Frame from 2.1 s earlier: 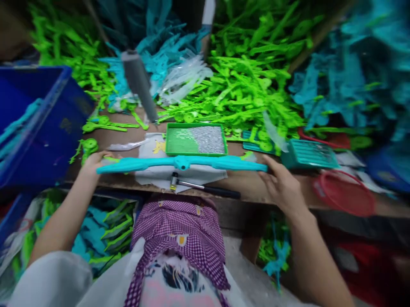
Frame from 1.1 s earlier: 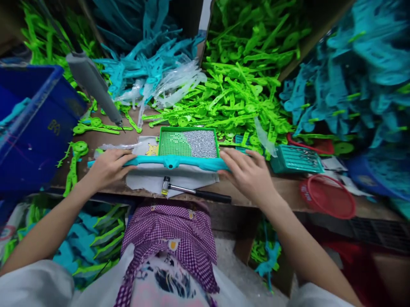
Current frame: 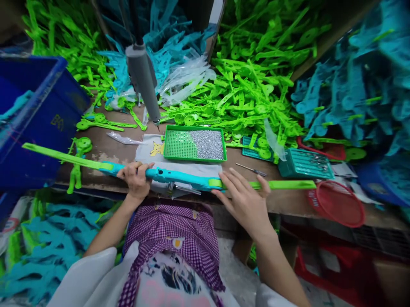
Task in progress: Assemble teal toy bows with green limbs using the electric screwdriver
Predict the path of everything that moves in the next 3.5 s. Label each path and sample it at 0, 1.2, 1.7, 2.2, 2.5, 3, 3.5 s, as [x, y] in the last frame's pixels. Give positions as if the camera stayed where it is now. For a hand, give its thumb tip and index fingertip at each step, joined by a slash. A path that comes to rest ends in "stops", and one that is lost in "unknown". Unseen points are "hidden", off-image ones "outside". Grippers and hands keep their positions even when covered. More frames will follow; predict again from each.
teal toy bow with green limbs: [163, 176] [82, 241] [27, 284] [36, 286] [38, 284] [38, 284] hidden
left hand: [150, 168]/[148, 166] [116, 229]/[92, 225] [45, 261]/[19, 276] [55, 286]/[43, 291] [80, 251]/[69, 251] [81, 247]/[68, 250] [95, 219]/[88, 213]
right hand: [218, 190]/[218, 171] [150, 235]/[139, 221] [91, 267]/[80, 258] [120, 239]/[121, 235] [122, 239]/[124, 235] [123, 235]/[125, 234] [164, 216]/[158, 210]

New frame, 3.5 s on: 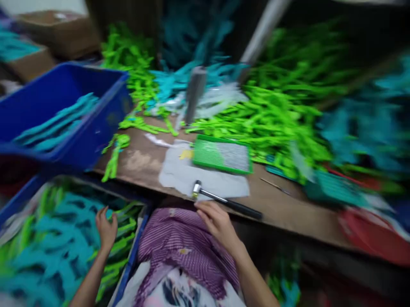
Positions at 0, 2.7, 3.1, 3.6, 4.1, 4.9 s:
teal bow half-shell with LED wires: hidden outside [51, 118] [204, 191] [235, 172] [238, 136]
left hand: [116, 212]/[111, 205] outside/[1, 92] [137, 174]/[140, 163] [173, 201]/[163, 190] [198, 192]/[195, 181] [224, 170]/[216, 160]
right hand: [200, 213]/[193, 207] [209, 176]/[206, 172] [186, 178]/[178, 161] [269, 196]/[261, 194] [324, 138]/[316, 121] [356, 180]/[354, 180]

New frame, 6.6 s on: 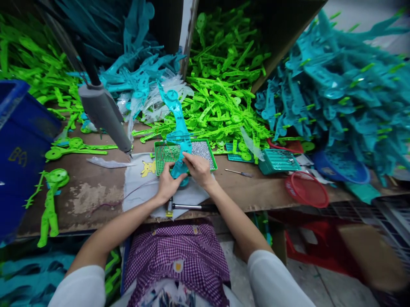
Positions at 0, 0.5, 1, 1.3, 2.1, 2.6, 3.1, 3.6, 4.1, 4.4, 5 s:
teal bow half-shell with LED wires: [181, 136] [181, 135] [182, 135] [181, 135] [180, 135] [193, 136] [189, 208] [177, 202] [177, 200] [182, 201] [208, 191]
small hammer with black grip: [199, 207] [199, 207] [199, 207] [199, 207] [200, 209] [249, 204] [254, 213] stops
left hand: [186, 173]/[176, 164] [186, 172]/[173, 163] [186, 173]/[175, 164] [186, 173]/[175, 164] [185, 173]/[175, 166] [185, 180]/[178, 167] [153, 231]/[161, 215] [137, 215]/[146, 198] [142, 210]/[130, 186] [146, 220]/[143, 203] [162, 242]/[133, 227]
right hand: [186, 161]/[180, 153] [288, 152]/[284, 152] [275, 148]/[275, 148] [186, 162]/[184, 163] [190, 205]/[189, 195] [248, 207]/[245, 203] [240, 169]/[233, 162] [172, 177]/[172, 180] [185, 208]/[183, 207] [187, 231]/[184, 223] [204, 207]/[214, 200]

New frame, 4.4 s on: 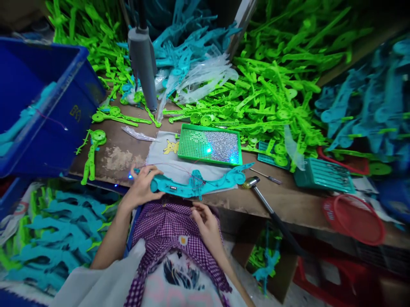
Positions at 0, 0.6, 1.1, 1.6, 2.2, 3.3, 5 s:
teal bow half-shell with LED wires: [196, 183] [227, 179] [192, 173] [191, 173] stops
left hand: [161, 190]/[161, 175] [171, 211]/[150, 190] [144, 176]/[146, 166] [186, 173]/[186, 164] [191, 179]/[191, 182] [195, 189]/[193, 185] [168, 171]/[171, 160]
right hand: [195, 210]/[194, 204] [218, 193]/[231, 190] [202, 173]/[193, 164] [197, 167]/[192, 166] [191, 178]/[191, 182] unknown

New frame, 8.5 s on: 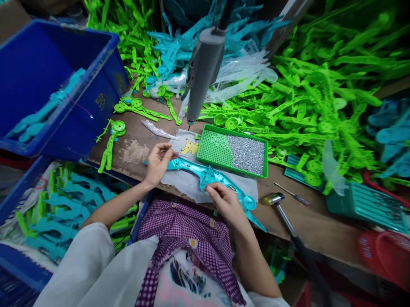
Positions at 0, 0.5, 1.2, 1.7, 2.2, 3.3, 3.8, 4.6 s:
left hand: [173, 151]/[171, 146] [181, 178]/[186, 164] [160, 165]/[162, 160] [196, 204]/[203, 200] [193, 179]/[192, 171] [205, 177]/[207, 176] [209, 187]/[208, 173] [206, 186]/[204, 177]
right hand: [208, 186]/[206, 191] [226, 176]/[221, 179] [237, 178]/[234, 183] [212, 214]/[207, 217] [237, 195]/[231, 190] [223, 189]/[222, 190] [220, 189]/[219, 190] [215, 186]/[213, 186]

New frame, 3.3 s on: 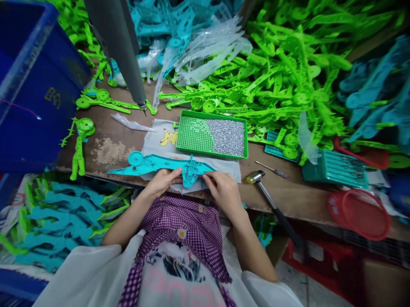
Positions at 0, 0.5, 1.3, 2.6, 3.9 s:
left hand: [184, 168]/[188, 166] [188, 178]/[187, 164] [185, 177]/[184, 168] [174, 158]/[173, 160] [166, 162]/[167, 162]
right hand: [203, 177]/[204, 178] [201, 177]/[201, 178] [196, 175]/[195, 175] [195, 168]/[192, 166] [191, 175]/[188, 174]

